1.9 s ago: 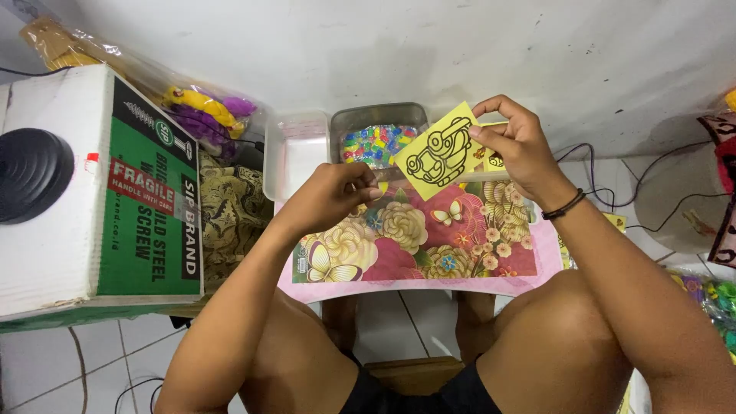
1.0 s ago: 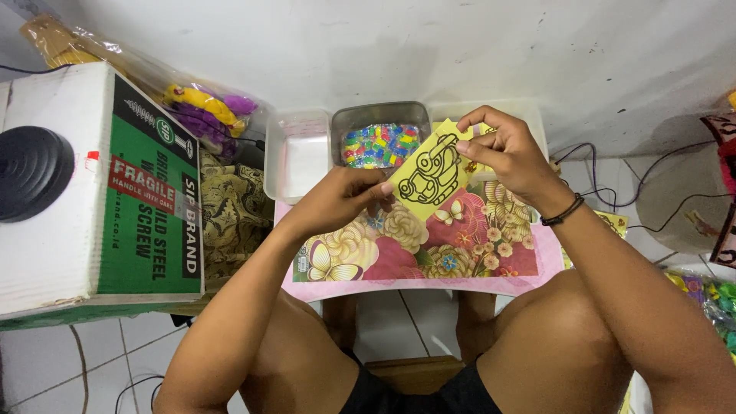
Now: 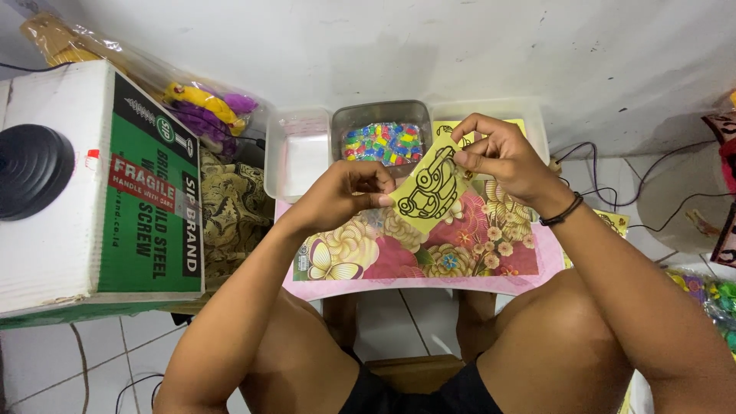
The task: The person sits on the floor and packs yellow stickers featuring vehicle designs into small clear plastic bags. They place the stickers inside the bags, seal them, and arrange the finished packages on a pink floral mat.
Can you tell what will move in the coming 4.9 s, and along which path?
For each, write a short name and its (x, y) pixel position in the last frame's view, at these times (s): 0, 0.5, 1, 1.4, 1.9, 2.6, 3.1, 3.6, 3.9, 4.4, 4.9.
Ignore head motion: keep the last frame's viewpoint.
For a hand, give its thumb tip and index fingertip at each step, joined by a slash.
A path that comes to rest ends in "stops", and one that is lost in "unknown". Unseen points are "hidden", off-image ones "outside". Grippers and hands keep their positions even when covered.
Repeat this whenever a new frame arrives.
yellow car sticker card: (429, 184) (428, 186) (433, 175) (437, 168) (430, 190) (424, 205) (421, 214) (411, 205) (431, 133) (409, 148) (382, 153)
small clear plastic bag: (398, 213) (401, 210) (406, 205) (420, 189) (431, 186) (427, 193) (425, 201) (420, 194) (446, 128) (424, 145) (403, 147)
left hand: (392, 202)/(391, 197) (397, 195)/(397, 194) (395, 181)/(396, 187) (411, 200)/(411, 184) (413, 188)/(419, 184) (416, 189)/(423, 182) (413, 188)/(419, 180) (405, 171)/(412, 164) (373, 147)/(387, 147) (382, 159)/(388, 148) (362, 159)/(369, 154)
right hand: (457, 157)/(453, 142) (453, 158)/(447, 145) (460, 148)/(454, 134) (460, 142)/(458, 126) (451, 147)/(447, 153) (442, 175)/(435, 164) (441, 179)/(432, 175) (439, 183)/(432, 167) (477, 120)/(487, 101) (466, 129)/(473, 130) (472, 123)/(471, 140)

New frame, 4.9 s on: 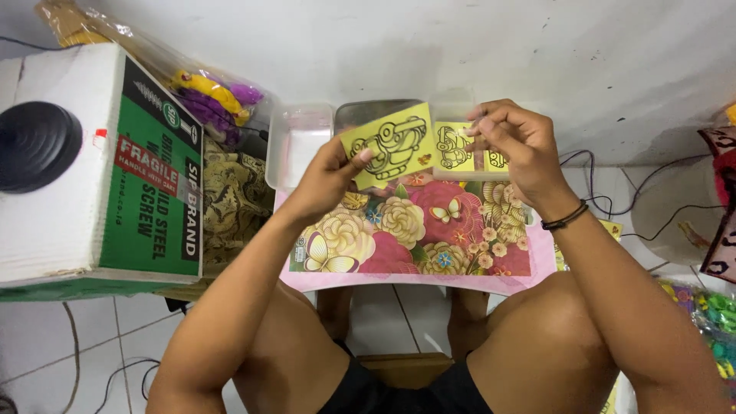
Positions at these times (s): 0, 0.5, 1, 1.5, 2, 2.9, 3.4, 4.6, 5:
yellow car sticker card: (390, 145) (305, 133) (276, 139) (280, 140) (289, 141) (333, 139) (348, 139) (371, 153) (395, 162)
small clear plastic bag: (412, 140) (323, 123) (294, 130) (297, 132) (306, 134) (351, 134) (366, 135) (394, 147) (417, 157)
strip of multicolored packets: hidden hidden hidden hidden hidden hidden (420, 137) (453, 138) (431, 156)
left hand: (370, 150)/(376, 145) (282, 142)/(289, 127) (250, 146)/(259, 129) (256, 144)/(265, 127) (264, 143)/(274, 126) (306, 139)/(313, 117) (322, 138)/(331, 120) (338, 149)/(351, 135) (362, 161)/(377, 145)
right hand: (483, 118)/(480, 136) (431, 161)/(428, 155) (402, 205)/(378, 174) (401, 173)/(387, 141) (405, 170)/(403, 159) (402, 171)/(407, 160) (428, 139)/(423, 131) (478, 130)/(468, 114) (447, 158)/(458, 120)

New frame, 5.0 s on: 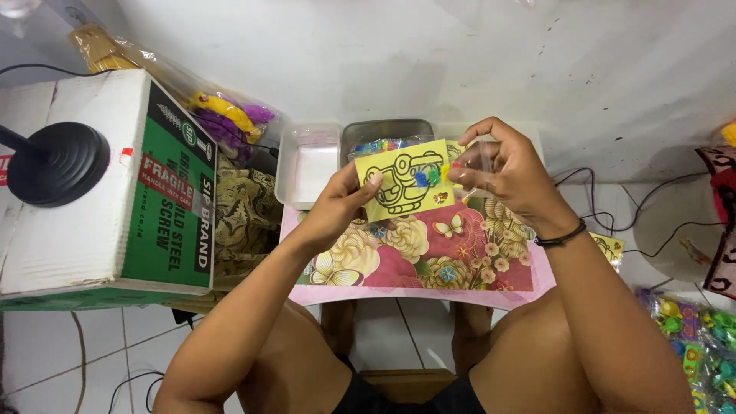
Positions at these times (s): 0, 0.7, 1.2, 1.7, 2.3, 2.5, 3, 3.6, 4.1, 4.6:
yellow car sticker card: (404, 181) (407, 188) (409, 193) (413, 200) (420, 185) stops
small clear plastic bag: (424, 176) (426, 187) (430, 189) (435, 195) (442, 182) stops
strip of multicolored packets: (437, 176) (411, 199) (414, 207) (424, 217) (426, 203) (423, 202) (417, 204) (409, 207) (404, 205) (409, 187)
left hand: (373, 179)/(386, 165) (389, 202)/(393, 175) (390, 199)/(395, 179) (376, 178)/(398, 178) (384, 186)/(400, 172) (395, 194)/(412, 191) (393, 194)/(408, 189) (398, 203)/(409, 195) stops
right hand: (453, 178)/(462, 143) (421, 205)/(427, 186) (433, 195)/(452, 206) (445, 202)/(457, 210) (445, 189)/(442, 186) (444, 187)/(441, 183) (432, 199)/(435, 182) (430, 197)/(450, 199) (431, 194)/(441, 193) (428, 183)/(438, 182)

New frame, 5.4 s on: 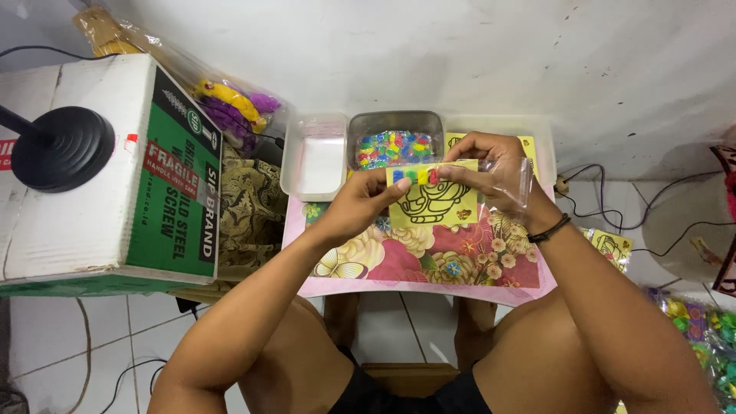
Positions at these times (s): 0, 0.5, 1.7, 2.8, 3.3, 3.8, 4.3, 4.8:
yellow car sticker card: (432, 194) (431, 189) (359, 149) (365, 155) (370, 154) (375, 150) (415, 165) (417, 169)
small clear plastic bag: (455, 191) (454, 187) (371, 148) (376, 154) (388, 150) (397, 143) (435, 158) (437, 161)
strip of multicolored packets: (416, 177) (412, 171) (342, 134) (351, 140) (353, 136) (353, 133) (390, 146) (392, 152)
small thin stick: hidden hidden hidden hidden (379, 199) (468, 128) (483, 132) (463, 154)
left hand: (401, 185)/(408, 192) (403, 181)/(408, 194) (338, 139)/(339, 161) (345, 146)/(337, 171) (348, 145)/(351, 160) (347, 139)/(356, 148) (381, 153)/(391, 165) (376, 162)/(387, 174)
right hand: (442, 173)/(446, 162) (438, 167)/(442, 166) (390, 217)/(375, 203) (377, 215)/(370, 213) (378, 204)/(379, 204) (481, 121)/(482, 119) (501, 126)/(497, 125) (470, 153)/(473, 140)

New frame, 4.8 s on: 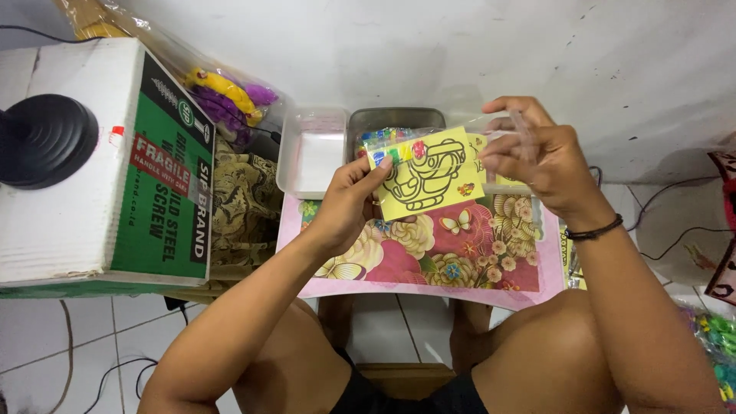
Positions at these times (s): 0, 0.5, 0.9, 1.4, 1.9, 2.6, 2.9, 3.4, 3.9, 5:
yellow car sticker card: (424, 173) (428, 185) (428, 187) (429, 184) (428, 182) (426, 180) (427, 182) (427, 184) (430, 186) (440, 145)
small clear plastic bag: (447, 164) (449, 181) (449, 183) (450, 178) (449, 177) (448, 175) (448, 179) (449, 182) (453, 182) (451, 123)
strip of multicolored packets: (399, 154) (408, 166) (408, 168) (409, 165) (407, 163) (409, 176) (409, 177) (411, 179) (409, 171) (422, 161)
small thin stick: (475, 159) (450, 183) (445, 189) (447, 183) (447, 182) (446, 187) (442, 192) (441, 194) hidden hidden
left hand: (382, 164)/(393, 176) (411, 191)/(411, 182) (409, 195)/(408, 184) (415, 202)/(413, 183) (412, 200)/(408, 179) (409, 199)/(404, 178) (407, 197)/(403, 177) (413, 203)/(409, 178) (415, 204)/(414, 180) (412, 174)/(393, 145)
right hand: (482, 158)/(487, 145) (464, 192)/(460, 183) (464, 193)/(460, 184) (462, 187)/(462, 178) (460, 184)/(463, 175) (468, 186)/(461, 174) (469, 191)/(456, 184) (472, 187)/(452, 187) (471, 176)/(451, 162) (471, 143)/(473, 140)

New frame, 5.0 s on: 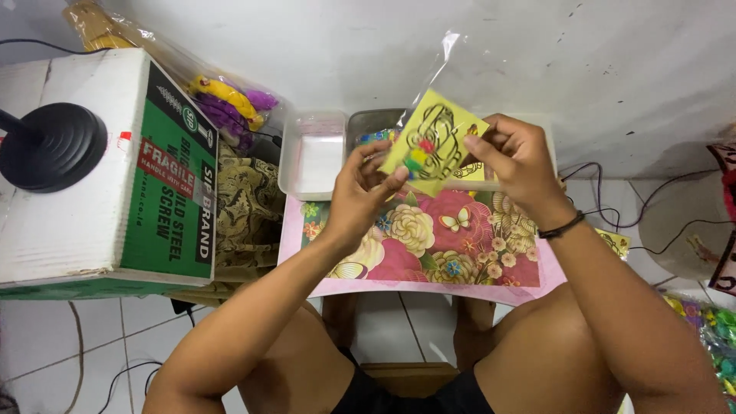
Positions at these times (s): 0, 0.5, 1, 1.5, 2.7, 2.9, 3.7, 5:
yellow car sticker card: (435, 143) (430, 206) (430, 193) (423, 183) (424, 176) (424, 176) (415, 174) (448, 163)
small clear plastic bag: (445, 121) (425, 187) (425, 174) (416, 166) (415, 160) (415, 160) (415, 169) (444, 164)
strip of multicolored packets: (417, 159) (423, 223) (424, 212) (420, 206) (422, 199) (422, 199) hidden (442, 185)
left hand: (408, 171)/(389, 144) (391, 167)/(378, 142) (398, 172)/(400, 157) (390, 164)/(389, 147) (392, 164)/(391, 146) (392, 164)/(390, 147) (384, 161)/(382, 149) (394, 171)/(389, 142)
right hand: (465, 139)/(467, 137) (462, 188)/(457, 189) (457, 178)/(467, 141) (429, 203)/(436, 120) (444, 189)/(432, 113) (450, 188)/(427, 114) (445, 163)/(445, 157) (477, 145)/(474, 115)

